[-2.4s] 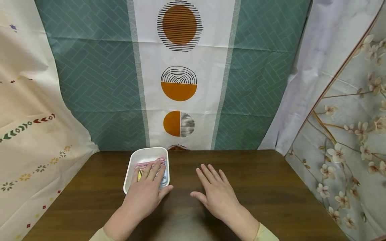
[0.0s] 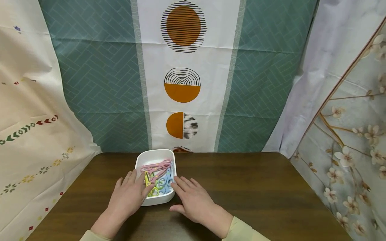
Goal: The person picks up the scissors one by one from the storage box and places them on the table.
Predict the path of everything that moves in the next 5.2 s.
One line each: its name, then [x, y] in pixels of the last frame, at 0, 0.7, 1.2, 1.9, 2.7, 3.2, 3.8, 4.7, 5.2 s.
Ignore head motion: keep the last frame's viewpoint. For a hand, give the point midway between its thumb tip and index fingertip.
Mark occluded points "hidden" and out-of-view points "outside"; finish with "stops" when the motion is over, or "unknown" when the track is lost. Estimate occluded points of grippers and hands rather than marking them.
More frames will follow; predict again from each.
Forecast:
white plastic storage box: [155, 176] [166, 176] [176, 176] [186, 176] stops
left hand: [147, 181] [158, 181] [168, 180] [178, 180] [179, 188] [176, 196] [173, 197] stops
right hand: [169, 197] [181, 197] [191, 198] [200, 199] [203, 199] [203, 199] [203, 199] [198, 176] [193, 170]

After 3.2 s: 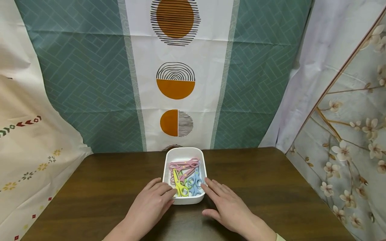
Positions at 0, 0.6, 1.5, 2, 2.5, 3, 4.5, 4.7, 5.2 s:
right hand: [200, 199] [200, 199] [195, 176] [189, 169] [187, 166] [185, 165] [186, 169] stops

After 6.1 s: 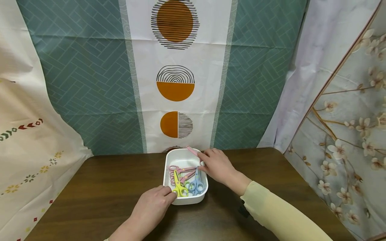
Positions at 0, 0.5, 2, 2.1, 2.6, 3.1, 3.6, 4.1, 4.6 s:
pink scissors: [198, 156] [212, 157] [227, 171] [226, 171] [226, 171] [226, 172] [227, 173] [227, 173] [235, 170]
right hand: [197, 162] [210, 165] [223, 179] [222, 178] [221, 179] [222, 183] [222, 190] [222, 191] [228, 186]

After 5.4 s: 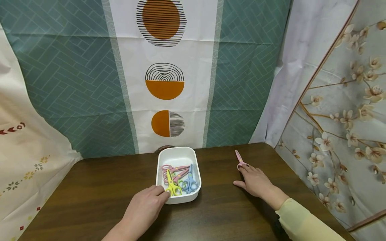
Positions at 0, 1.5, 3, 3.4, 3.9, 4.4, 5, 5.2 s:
pink scissors: [241, 161] [262, 156] [267, 156] stops
right hand: [235, 176] [257, 168] [263, 167] [263, 167] [263, 167] [261, 165] [241, 163] [234, 165]

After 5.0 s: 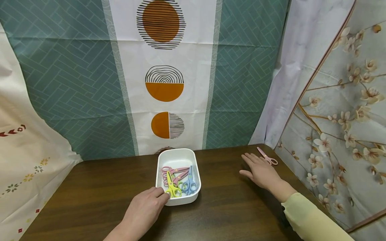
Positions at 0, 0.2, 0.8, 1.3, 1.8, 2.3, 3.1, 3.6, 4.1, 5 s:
right hand: [240, 164] [233, 166] [215, 169] [203, 169] [190, 172] [181, 179] [183, 188] [185, 191] stops

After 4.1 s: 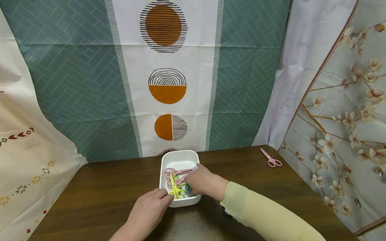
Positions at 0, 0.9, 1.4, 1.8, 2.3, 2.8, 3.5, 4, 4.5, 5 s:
light blue scissors: [192, 183] [192, 183] [192, 183] [191, 181] [189, 177] [187, 174] [188, 170] [192, 164] [201, 161] [210, 163]
right hand: [188, 192] [188, 193] [187, 192] [186, 191] [185, 189] [184, 186] [185, 181] [189, 177] [199, 172] [209, 173]

